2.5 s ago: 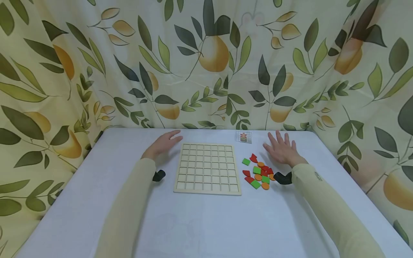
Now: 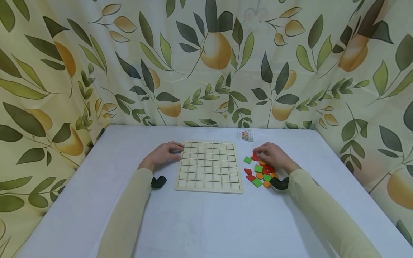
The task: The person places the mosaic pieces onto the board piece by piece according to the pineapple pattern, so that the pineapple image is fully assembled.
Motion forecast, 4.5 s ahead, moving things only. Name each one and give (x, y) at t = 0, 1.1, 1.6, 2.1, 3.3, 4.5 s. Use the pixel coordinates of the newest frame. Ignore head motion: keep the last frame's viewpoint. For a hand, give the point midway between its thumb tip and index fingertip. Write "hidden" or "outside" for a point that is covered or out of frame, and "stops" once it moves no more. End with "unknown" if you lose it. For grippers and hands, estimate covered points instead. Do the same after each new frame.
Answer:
red triangle mosaic piece: (255, 154) (254, 151) (238, 144) (221, 145) (208, 150) (208, 151)
right hand: (262, 153) (261, 151) (245, 144) (229, 145) (214, 150) (215, 150)

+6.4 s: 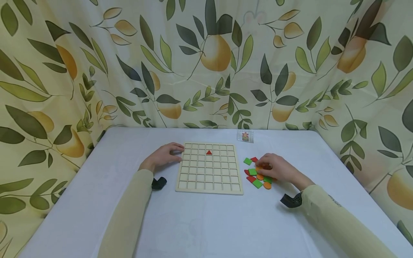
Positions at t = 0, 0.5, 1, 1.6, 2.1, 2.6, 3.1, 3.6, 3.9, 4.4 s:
orange square mosaic piece: (259, 170) (258, 169) (257, 167) (254, 158) (245, 154) (228, 153) (218, 153) (214, 155) (211, 156) (209, 157)
right hand: (263, 169) (262, 168) (263, 168) (260, 159) (251, 155) (233, 153) (224, 153) (219, 154) (217, 156) (215, 157)

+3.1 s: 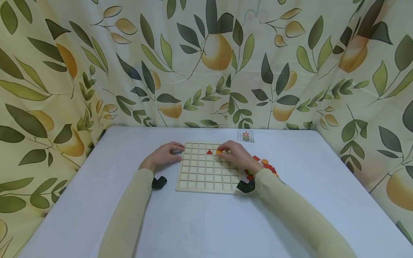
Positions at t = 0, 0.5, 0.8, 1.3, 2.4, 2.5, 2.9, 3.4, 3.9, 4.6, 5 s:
orange square mosaic piece: (219, 153) (214, 154) (211, 156) stops
right hand: (225, 153) (220, 154) (217, 156) (216, 157) (216, 156) (218, 155) (232, 149) (252, 151) (263, 154) (267, 156) (262, 158)

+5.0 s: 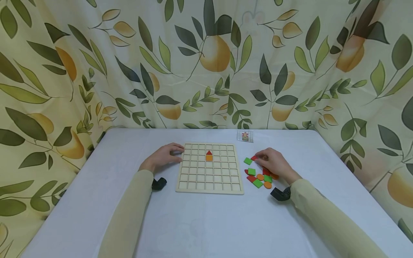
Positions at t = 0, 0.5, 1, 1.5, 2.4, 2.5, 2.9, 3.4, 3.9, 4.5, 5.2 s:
red quarter-circle mosaic piece: (254, 158) (254, 155) (253, 154) (251, 153) (219, 156) stops
right hand: (262, 158) (258, 156) (258, 155) (257, 153) (225, 156) (224, 156) (222, 157) (222, 157) (222, 155) (245, 151) (274, 161)

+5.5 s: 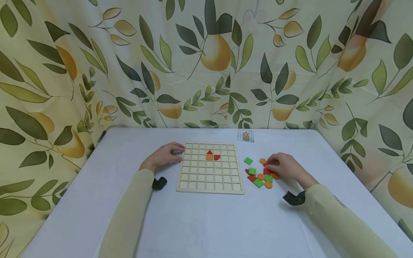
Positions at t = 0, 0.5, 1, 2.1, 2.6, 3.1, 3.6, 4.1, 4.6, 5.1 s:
red quarter-circle mosaic piece: (267, 166) (266, 163) (265, 162) (263, 162) (262, 162) (261, 161) (261, 161) (258, 156) stops
right hand: (273, 165) (272, 163) (272, 162) (270, 164) (267, 162) (266, 163) (266, 162) (264, 158) (261, 157) (260, 159)

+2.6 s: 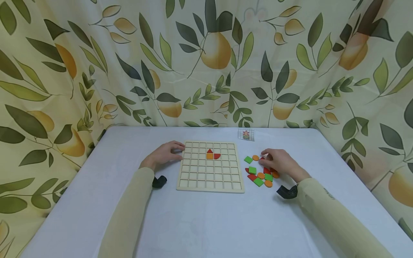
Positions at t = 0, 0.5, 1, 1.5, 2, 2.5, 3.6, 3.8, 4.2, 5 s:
red quarter-circle mosaic piece: (263, 161) (261, 160) (261, 160) (258, 155) (255, 155) (255, 155) (252, 160) (251, 159) (239, 152) (204, 153)
right hand: (267, 161) (266, 162) (267, 161) (264, 157) (261, 156) (260, 158) (257, 161) (256, 160) (244, 154) (209, 155)

